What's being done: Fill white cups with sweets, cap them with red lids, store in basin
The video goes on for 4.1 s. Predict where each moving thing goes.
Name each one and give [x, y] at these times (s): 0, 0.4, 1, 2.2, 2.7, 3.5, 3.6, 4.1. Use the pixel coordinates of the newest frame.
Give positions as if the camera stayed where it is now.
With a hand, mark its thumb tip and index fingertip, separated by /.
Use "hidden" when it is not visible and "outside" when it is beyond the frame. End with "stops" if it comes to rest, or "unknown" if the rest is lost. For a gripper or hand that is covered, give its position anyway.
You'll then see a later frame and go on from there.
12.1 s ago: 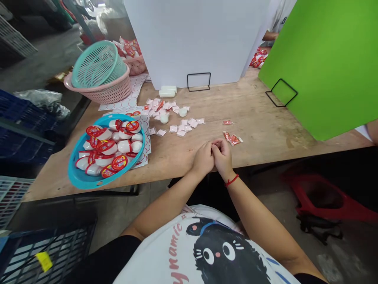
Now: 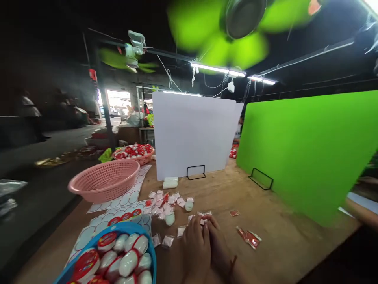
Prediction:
small pink-and-white sweet packet: hidden [200, 220] [197, 220] [192, 212] [202, 224] [207, 236] stops
left hand: [203, 227]/[204, 217] [199, 228]/[198, 217] [193, 223]/[194, 218] [191, 213]/[194, 211] [195, 218]/[196, 213] outside stops
right hand: [205, 223]/[205, 222] [205, 225]/[205, 224] [202, 206]/[202, 205] [195, 207]/[193, 206] [203, 205]/[200, 201] [210, 243]/[201, 230] [210, 242]/[202, 231] [211, 239]/[204, 235]

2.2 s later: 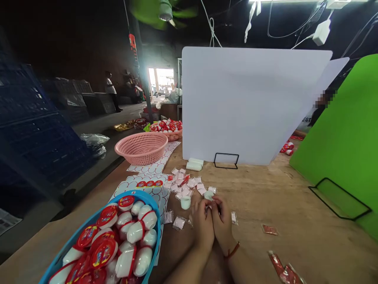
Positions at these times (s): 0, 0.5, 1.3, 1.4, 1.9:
small pink-and-white sweet packet: [209, 206] [218, 226] [221, 240] stops
left hand: [207, 206]/[212, 206] [210, 217]/[213, 211] outside outside outside
right hand: [214, 202]/[211, 200] [224, 205]/[221, 198] [223, 251]/[215, 231] [223, 250]/[216, 232] [225, 246]/[218, 237]

